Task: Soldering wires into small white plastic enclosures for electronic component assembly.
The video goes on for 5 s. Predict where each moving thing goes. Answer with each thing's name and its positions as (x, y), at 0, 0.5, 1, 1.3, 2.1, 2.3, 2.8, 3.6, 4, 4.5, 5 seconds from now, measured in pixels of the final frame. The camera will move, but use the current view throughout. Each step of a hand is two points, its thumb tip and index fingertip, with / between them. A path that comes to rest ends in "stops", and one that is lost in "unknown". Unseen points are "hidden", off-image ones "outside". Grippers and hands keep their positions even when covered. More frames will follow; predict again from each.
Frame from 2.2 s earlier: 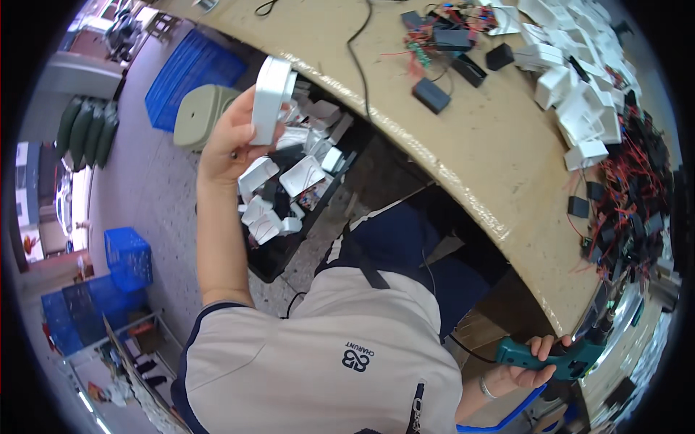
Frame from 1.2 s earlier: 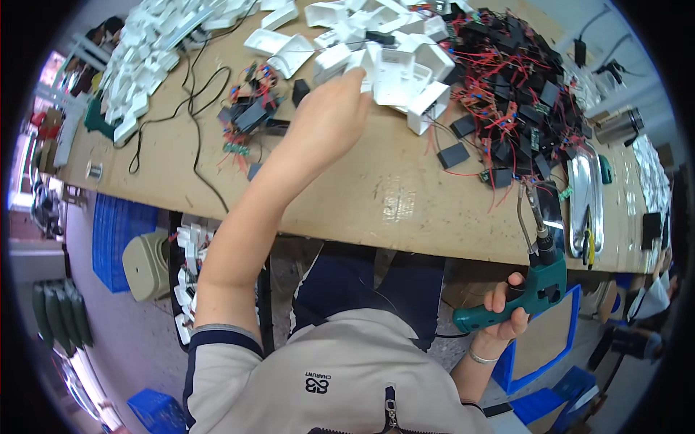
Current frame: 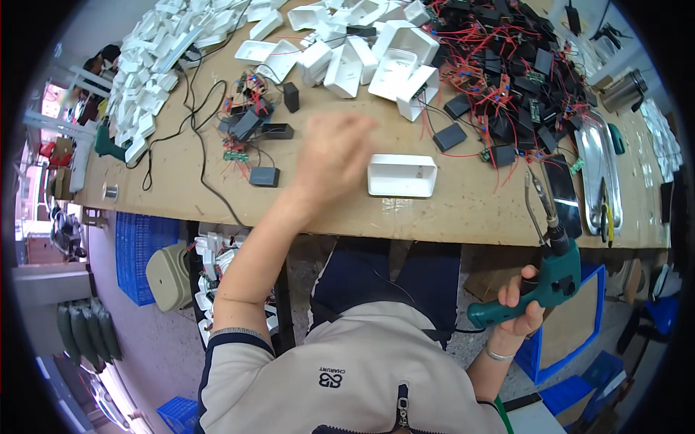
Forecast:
green soldering gun: (552, 282) (551, 276) (549, 267) (549, 271) (537, 264) (537, 263) (533, 259) (532, 260) (531, 261) (521, 246) (414, 192)
circuit board with red wires and black capacitor: hidden (255, 101) (251, 93) (251, 79) (283, 130) (317, 140) (334, 164) (309, 102) (279, 72) (294, 153) (319, 182)
circuit board with red wires and black capacitor: (290, 95) (290, 95) (271, 100) (269, 96) (308, 129) (333, 144) (339, 142) (343, 116) (340, 106) stops
left hand: (365, 142)/(370, 122) (260, 92)/(253, 77) (239, 73)/(237, 78) (230, 75)/(234, 77) (275, 136)/(274, 135) (313, 153)/(312, 150) (342, 167)/(336, 167) (295, 68)/(297, 74) (251, 59)/(260, 61) (278, 120)/(283, 122) (296, 151)/(303, 154)
right hand: (532, 309)/(532, 263) (532, 302)/(536, 256) (528, 295)/(533, 247) (530, 297)/(534, 251) (521, 295)/(516, 248) (521, 295)/(518, 248) (518, 292)/(517, 243) (515, 292)/(516, 242) (513, 293)/(513, 244) (504, 282)/(496, 219) (401, 239)/(384, 143)

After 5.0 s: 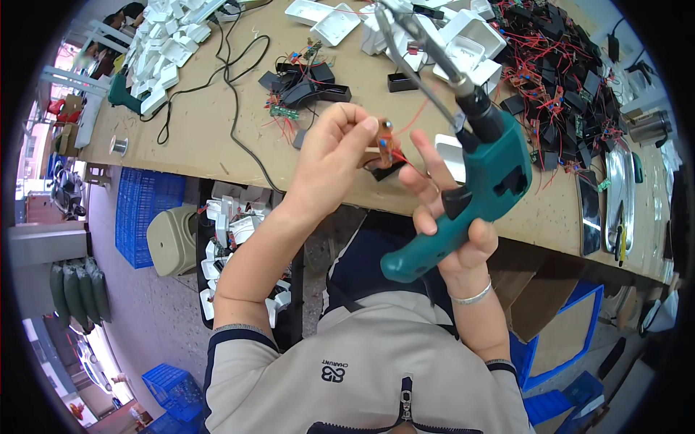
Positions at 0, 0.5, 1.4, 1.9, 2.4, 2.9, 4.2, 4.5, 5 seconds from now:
green soldering gun: (491, 179) (506, 197) (530, 211) (549, 226) (541, 225) (535, 207) (513, 291) (516, 290) (519, 274)
white plastic enclosure: (452, 156) (452, 156) (452, 156) (452, 156) (452, 156) (452, 156) (477, 162) stops
circuit board with red wires and black capacitor: (384, 152) (338, 165) (366, 179) (367, 178) (364, 177) (369, 178) (371, 183) stops
left hand: (367, 114)/(371, 120) (406, 166)/(409, 147) (452, 200)/(468, 189) (453, 195)/(461, 190) (449, 198)/(453, 189) (455, 196)/(461, 189) (463, 166)/(461, 159) stops
right hand: (481, 223)/(459, 126) (497, 234)/(467, 161) (527, 238)/(498, 182) (542, 256)/(532, 197) (528, 253)/(516, 199) (526, 220)/(518, 177) (471, 313)/(500, 281) (470, 312)/(500, 278) (477, 299)/(506, 268)

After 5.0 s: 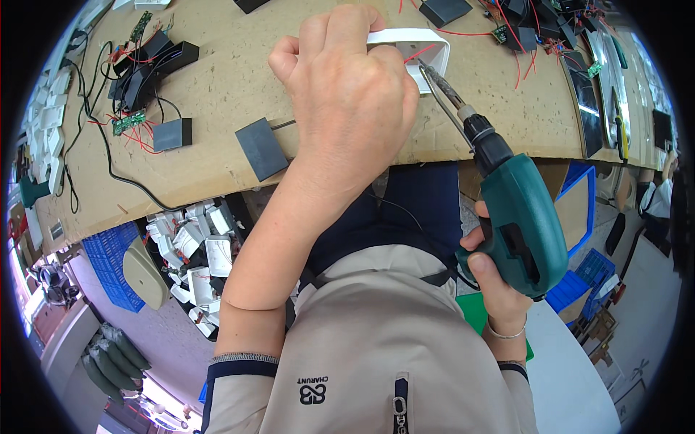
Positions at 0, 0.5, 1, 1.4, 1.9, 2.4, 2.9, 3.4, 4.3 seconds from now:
green soldering gun: (519, 212) (525, 205) (531, 196) (534, 195) (536, 192) (533, 194) (532, 198) (532, 199) (569, 249)
left hand: (395, 75)/(390, 65) (410, 59)/(400, 52) (404, 61)/(391, 54) (411, 52)/(401, 47) (404, 69)/(393, 62) (399, 76)/(387, 68) (405, 65)/(394, 55) (402, 75)/(390, 65) (397, 73)/(386, 72)
right hand: (466, 256)/(498, 204) (473, 253)/(505, 202) (478, 248)/(503, 203) (479, 246)/(498, 214) (481, 247)/(510, 205) (478, 257)/(517, 188) (478, 251)/(506, 201) (479, 251)/(504, 207) (511, 290)/(542, 223)

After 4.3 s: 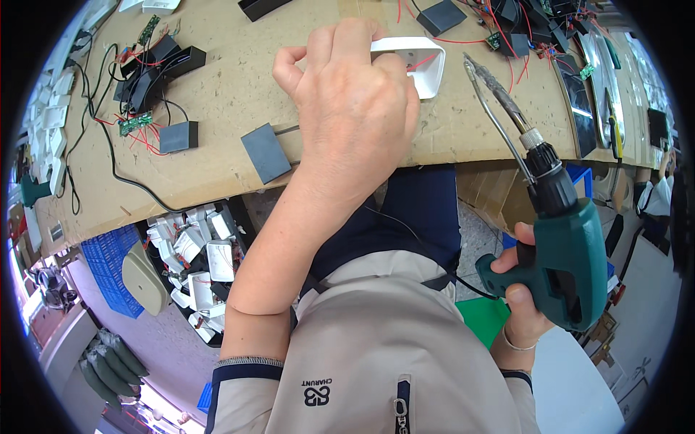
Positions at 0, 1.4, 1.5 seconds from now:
green soldering gun: (565, 244) (524, 229) (524, 229)
white plastic enclosure: (414, 65) (402, 53) (402, 54)
right hand: (509, 285)/(538, 221) (471, 281)/(496, 217) (472, 283)/(497, 217)

